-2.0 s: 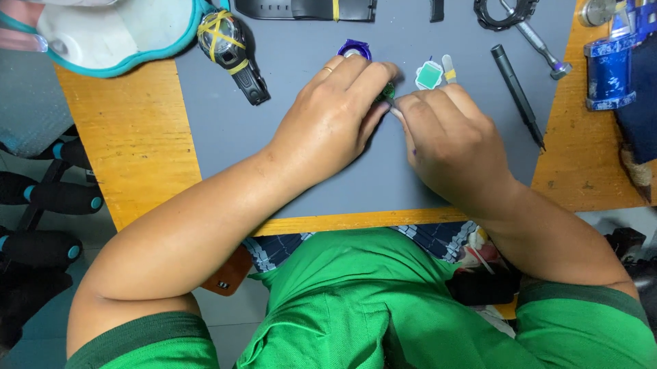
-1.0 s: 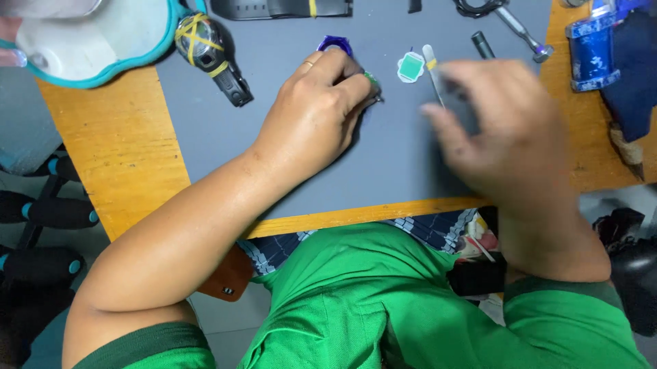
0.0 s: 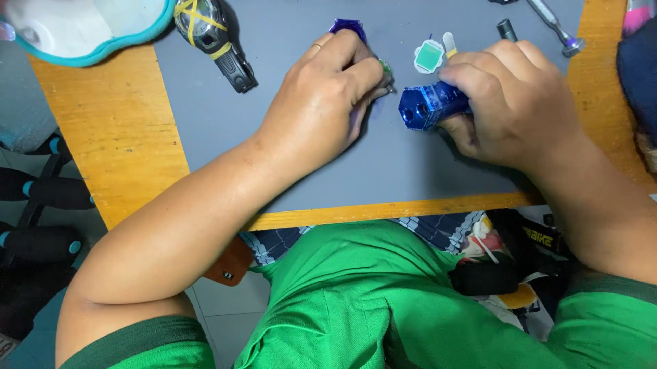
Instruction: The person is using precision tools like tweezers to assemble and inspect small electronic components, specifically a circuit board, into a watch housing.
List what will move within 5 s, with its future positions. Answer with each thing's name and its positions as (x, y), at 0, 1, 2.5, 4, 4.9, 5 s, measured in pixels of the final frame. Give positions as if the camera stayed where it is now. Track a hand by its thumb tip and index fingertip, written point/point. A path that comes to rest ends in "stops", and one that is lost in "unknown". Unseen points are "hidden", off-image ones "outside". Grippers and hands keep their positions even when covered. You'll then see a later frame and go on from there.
blue hexagonal metal block tool: (439, 104) (449, 132) (519, 32) (490, 79) (419, 114) (416, 107)
small green circuit board: (386, 74) (382, 59) (391, 54) (400, 52) (374, 68) (374, 69)
small metal punch pin: (391, 89) (389, 80) (380, 58) hidden hidden hidden
left hand: (380, 77)/(375, 85) (369, 65)/(371, 77) (380, 62)/(381, 54) (389, 69)/(387, 75) (372, 90)/(369, 88) (371, 91)/(368, 87)
right hand: (438, 113)/(448, 68) (448, 147)/(453, 97) (499, 58)/(526, 5) (477, 108)/(488, 47) (416, 121)/(435, 77) (408, 120)/(434, 72)

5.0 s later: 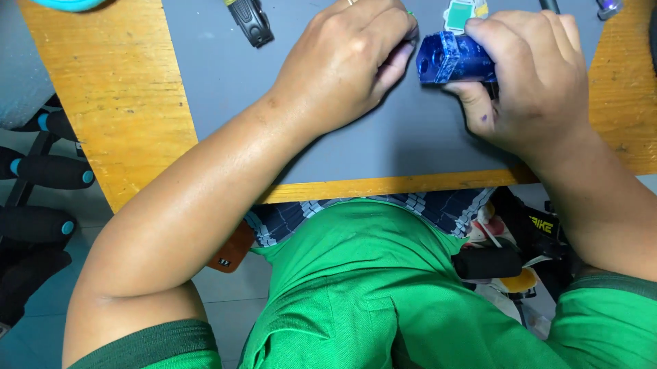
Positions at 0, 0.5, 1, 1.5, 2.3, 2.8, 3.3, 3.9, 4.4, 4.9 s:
blue hexagonal metal block tool: (459, 58) (463, 83) (447, 97) (467, 101) (451, 73) (448, 71) (449, 70) (471, 76) (450, 62) (458, 153)
left hand: (406, 44)/(404, 38) (402, 43)/(401, 37) (406, 37)/(400, 39) (413, 33)/(402, 37) (407, 35)/(412, 23) (408, 36)/(409, 26) (413, 36)/(413, 26) (406, 38)/(412, 25) (407, 39)/(409, 26) (404, 38)/(400, 33)
right hand: (443, 79)/(476, 24) (475, 101)/(482, 44) (460, 110)/(463, 63) (477, 119)/(491, 58) (456, 96)/(468, 43) (454, 92)/(466, 41) (452, 100)/(463, 38) (468, 95)/(495, 50) (463, 94)/(480, 48) (491, 137)/(493, 129)

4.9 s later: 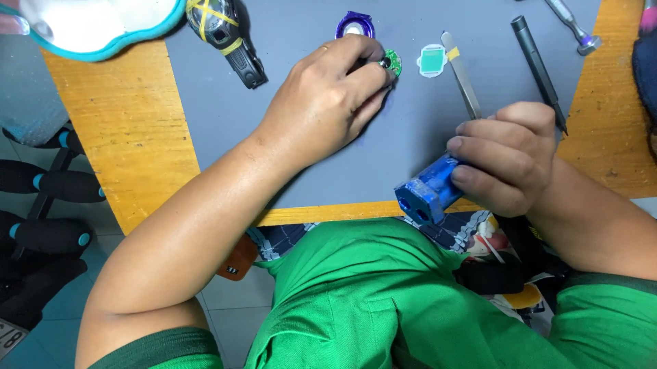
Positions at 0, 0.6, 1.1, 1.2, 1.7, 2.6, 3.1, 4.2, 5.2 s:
blue hexagonal metal block tool: (433, 190) (420, 172) (430, 161) (433, 160) (423, 166) (419, 165) (421, 166) (437, 101) (430, 109)
small green circuit board: (390, 64) (391, 62) (390, 61) (396, 58) (392, 61) (401, 44) (400, 37) (397, 55) (392, 58)
left hand: (384, 83)/(379, 80) (384, 85)/(379, 79) (387, 79)/(384, 73) (389, 79)/(384, 75) (384, 83)/(382, 77) (391, 69)/(389, 65) (387, 62)/(392, 60) (396, 80)/(390, 71) (388, 81)/(379, 76)
right hand: (464, 175)/(462, 170) (450, 166)/(443, 151) (451, 150)/(459, 111) (454, 181)/(460, 136) (444, 149)/(444, 127) (432, 158)/(432, 149) (445, 163)/(437, 149) (437, 117)/(457, 76) (440, 136)/(452, 87)

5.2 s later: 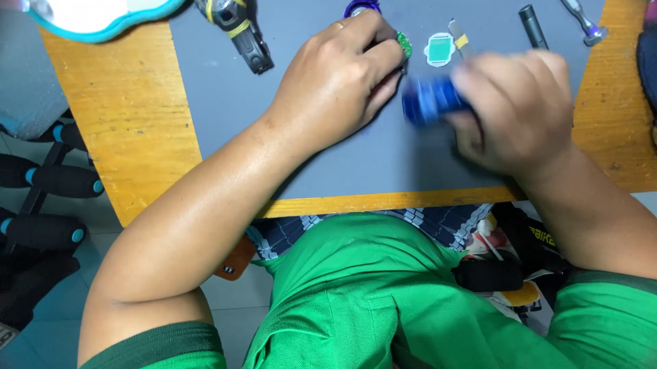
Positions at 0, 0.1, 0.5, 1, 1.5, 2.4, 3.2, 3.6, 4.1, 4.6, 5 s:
blue hexagonal metal block tool: (438, 98) (445, 150) (432, 87) (436, 86) (463, 131) (424, 122) stops
small green circuit board: (402, 45) (403, 46) (406, 45) (409, 46) (408, 57) (408, 68) (395, 67) (392, 66) (392, 67) (391, 76) (390, 77)
small metal punch pin: hidden hidden hidden hidden hidden (426, 103) (413, 69) (404, 71) stops
left hand: (397, 69)/(388, 63) (396, 65)/(389, 63) (397, 68)/(394, 60) (400, 67)/(399, 61) (396, 78)/(394, 67) (413, 106)/(416, 102) (394, 86)/(379, 59) (393, 85)/(381, 57) (391, 85)/(376, 67) (376, 85)/(397, 55) (379, 76)/(385, 67)
right hand: (448, 125)/(461, 76) (460, 148)/(464, 105) (447, 122)/(456, 73) (448, 129)/(458, 81) (475, 161)/(485, 103) (428, 119)/(443, 91) (416, 67)/(426, 70) (411, 74)/(420, 76) (408, 78)/(425, 86) stops

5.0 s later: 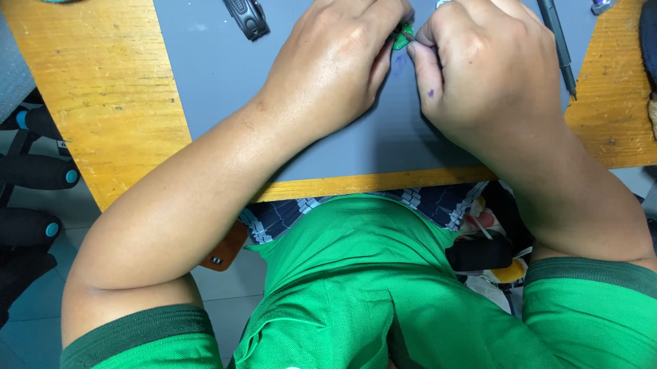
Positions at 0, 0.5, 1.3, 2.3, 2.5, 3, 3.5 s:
small green circuit board: (402, 37) (404, 36) (406, 35) hidden hidden hidden (421, 41)
small metal punch pin: (410, 37) hidden hidden hidden hidden hidden (428, 40)
left hand: (388, 37)/(396, 26) (403, 38)/(388, 47) (395, 54)/(411, 18) (409, 30)/(403, 41) (407, 32)/(401, 40) (406, 29)/(399, 45) (412, 28)/(418, 31)
right hand: (418, 44)/(438, 50) (418, 42)/(443, 49) (417, 38)/(449, 47) (417, 37)/(447, 49) (427, 34)/(445, 53) (449, 36)/(445, 53) (443, 77)/(483, 55)

